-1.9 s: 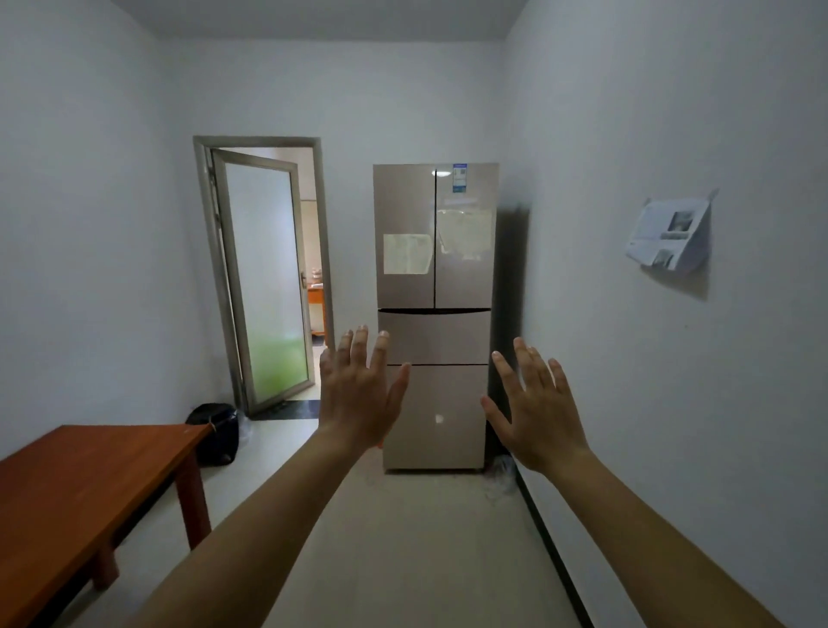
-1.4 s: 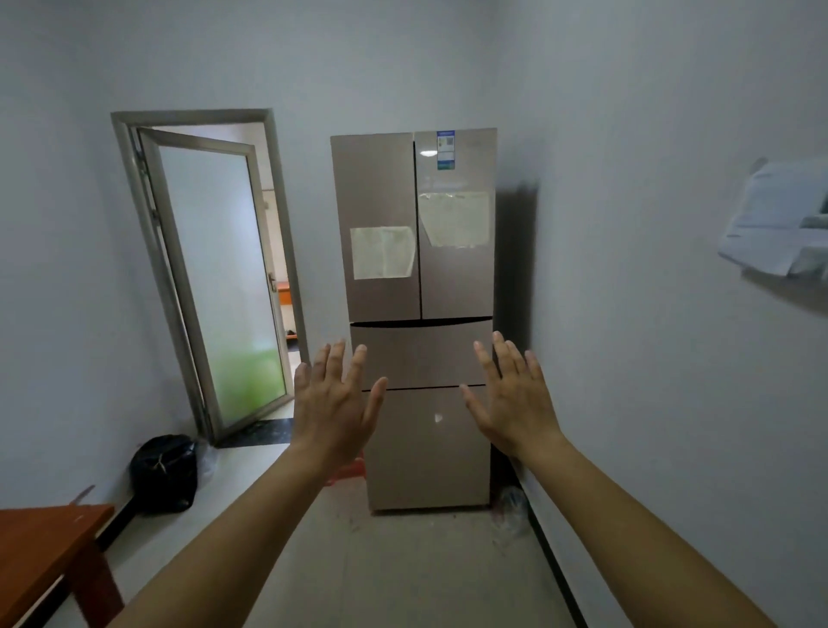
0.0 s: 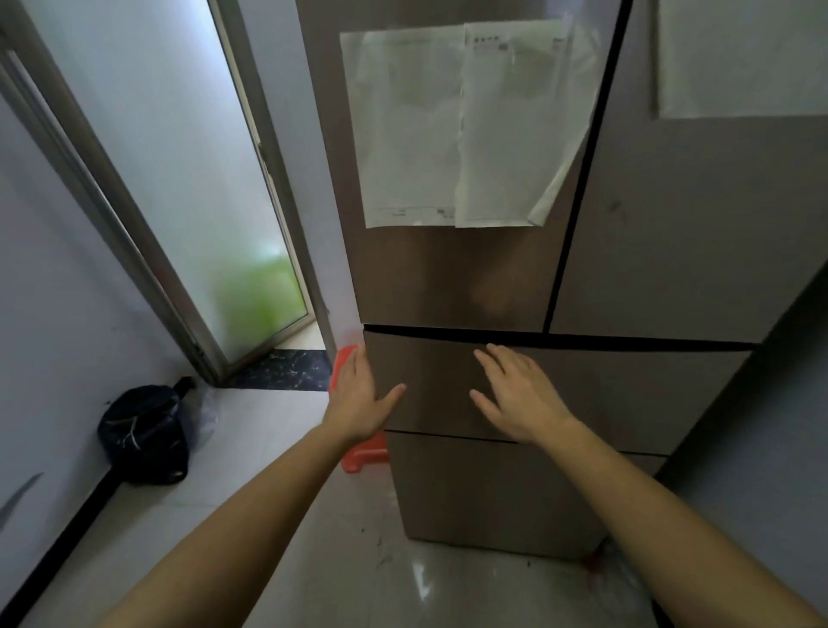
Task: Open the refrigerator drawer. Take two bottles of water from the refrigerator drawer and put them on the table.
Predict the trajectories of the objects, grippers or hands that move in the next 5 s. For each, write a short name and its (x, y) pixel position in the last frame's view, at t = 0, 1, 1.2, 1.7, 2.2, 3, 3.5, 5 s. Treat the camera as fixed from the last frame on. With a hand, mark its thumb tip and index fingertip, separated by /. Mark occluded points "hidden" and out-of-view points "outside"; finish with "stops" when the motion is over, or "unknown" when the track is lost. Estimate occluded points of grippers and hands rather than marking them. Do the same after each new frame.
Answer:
refrigerator compartment door: (556, 395) (548, 405) (554, 416) (685, 589) outside outside (759, 501) (759, 501)
clear plastic refrigerator drawer: hidden hidden hidden (520, 370) (520, 370) (520, 370) (520, 370) (528, 395)
left hand: (408, 382)/(370, 343) (375, 357)/(372, 373) (382, 392)/(391, 400) (710, 561)/(697, 529) outside (619, 525)/(604, 463) (487, 392)/(470, 384) (463, 396)/(488, 405)
right hand: (471, 386)/(480, 344) (431, 417)/(446, 371) (448, 449)/(454, 407) outside outside (772, 616)/(813, 557) (539, 408)/(556, 395) (550, 398)/(544, 406)

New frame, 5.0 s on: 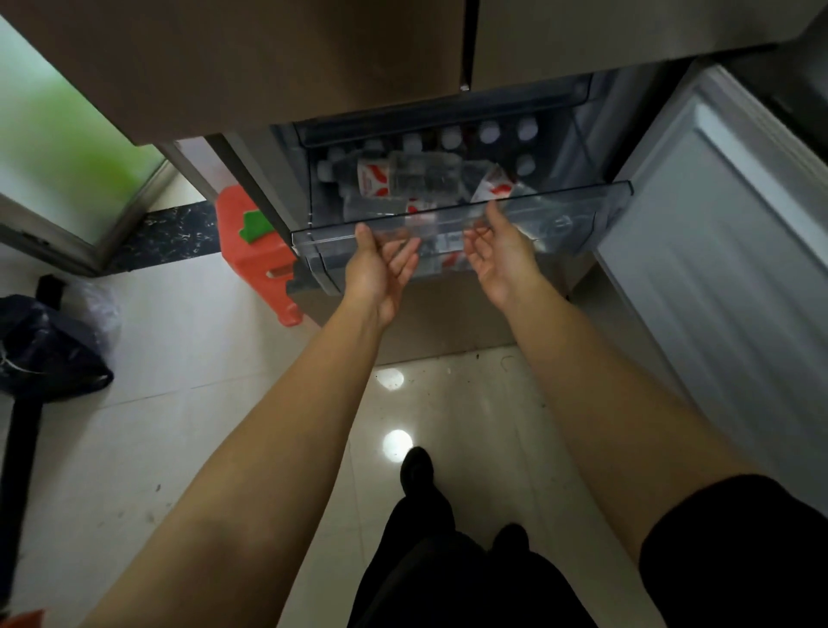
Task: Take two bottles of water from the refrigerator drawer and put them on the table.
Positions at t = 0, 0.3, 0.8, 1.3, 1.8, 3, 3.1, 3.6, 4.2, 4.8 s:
clear plastic refrigerator drawer: (453, 207) (457, 234) (455, 242) (463, 243) stops
clear water bottle with white cap: (399, 175) (399, 175) (399, 175) (387, 194) (395, 200) hidden hidden hidden hidden hidden
clear water bottle with white cap: (502, 190) (502, 190) (502, 190) (487, 207) (494, 207) outside outside hidden hidden hidden
left hand: (363, 231)/(402, 234) (368, 277)/(407, 280) (372, 284)/(395, 315) (397, 193)/(415, 212) (401, 187)/(415, 212) outside unknown
right hand: (483, 205)/(475, 218) (497, 253)/(486, 261) (505, 264)/(525, 284) (487, 248)/(505, 214) (492, 242)/(518, 217) outside/(154, 527) outside unknown

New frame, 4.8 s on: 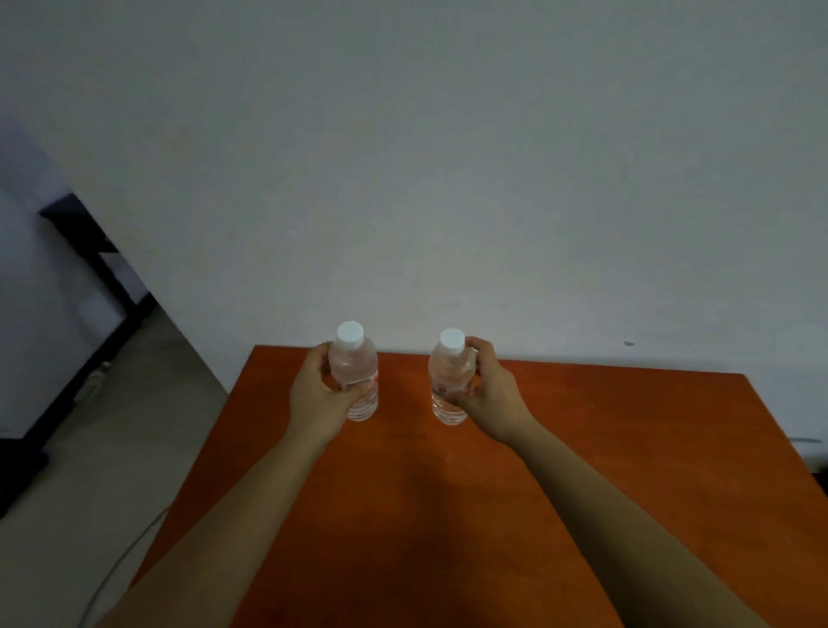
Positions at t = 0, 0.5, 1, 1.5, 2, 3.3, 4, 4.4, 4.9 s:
clear water bottle with white cap: (354, 373) (369, 340) (383, 337) stops
clear water bottle with white cap: (452, 377) (423, 349) (425, 340) stops
left hand: (373, 385)/(345, 343) (379, 346)/(362, 317) (391, 342)/(376, 315) (383, 284)/(370, 254) (664, 308)/(668, 238) unknown
right hand: (438, 391)/(460, 343) (419, 354)/(426, 322) (423, 347)/(429, 311) (457, 308)/(470, 267) (782, 389)/outside unknown

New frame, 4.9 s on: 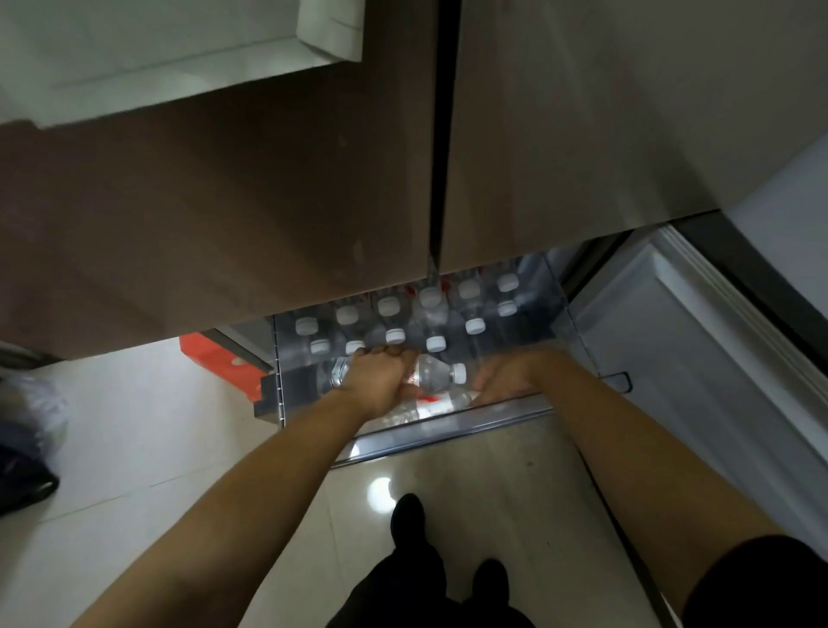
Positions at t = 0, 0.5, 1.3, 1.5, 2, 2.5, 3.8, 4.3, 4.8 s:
clear water bottle with white cap: (401, 373) (375, 341) (354, 360) (343, 372) outside hidden hidden hidden hidden
clear water bottle with white cap: (433, 405) (490, 345) (488, 342) (486, 345) (215, 529) hidden hidden hidden hidden
left hand: (425, 391)/(416, 348) (388, 374)/(366, 328) (383, 385)/(336, 352) (383, 393)/(320, 353) outside unknown
right hand: (463, 412)/(479, 405) (477, 334)/(485, 322) (466, 357)/(493, 315) (465, 377)/(486, 318) outside/(104, 578) unknown

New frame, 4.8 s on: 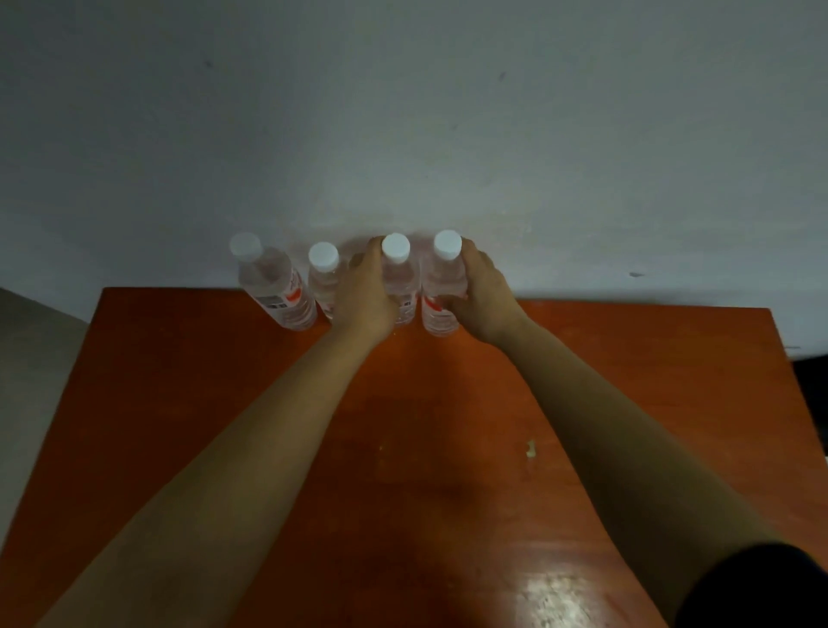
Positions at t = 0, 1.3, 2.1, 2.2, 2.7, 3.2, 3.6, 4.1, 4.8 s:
clear water bottle with white cap: (399, 281) (410, 301) stops

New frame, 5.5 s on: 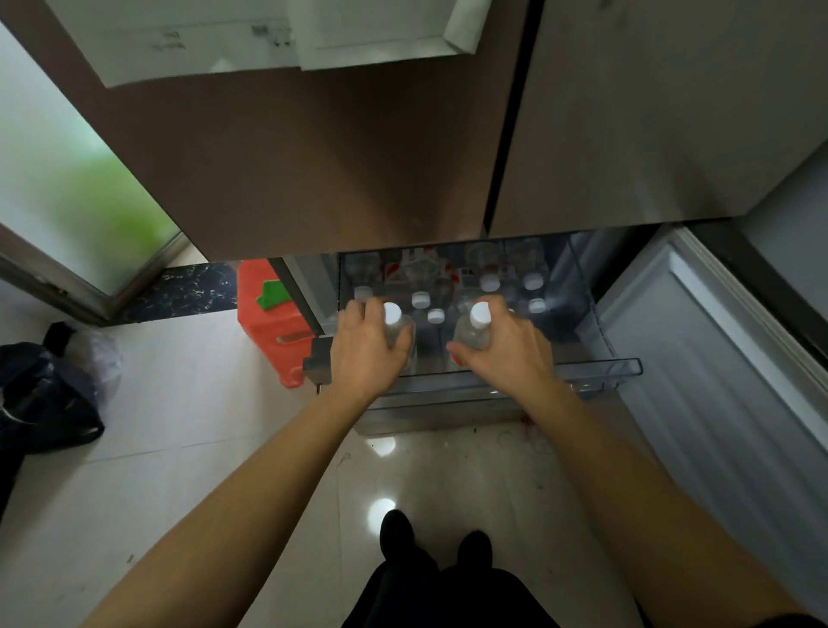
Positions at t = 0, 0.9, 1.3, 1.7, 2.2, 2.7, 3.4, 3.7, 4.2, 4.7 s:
clear water bottle with white cap: (393, 334) (307, 332) outside hidden hidden hidden hidden hidden hidden hidden
clear water bottle with white cap: (475, 333) (415, 299) (118, 549) hidden hidden hidden hidden hidden hidden hidden
left hand: (410, 329)/(383, 305) (348, 342)/(294, 307) outside unknown
right hand: (451, 345)/(478, 309) (402, 336)/(406, 268) (129, 574)/(70, 484) unknown

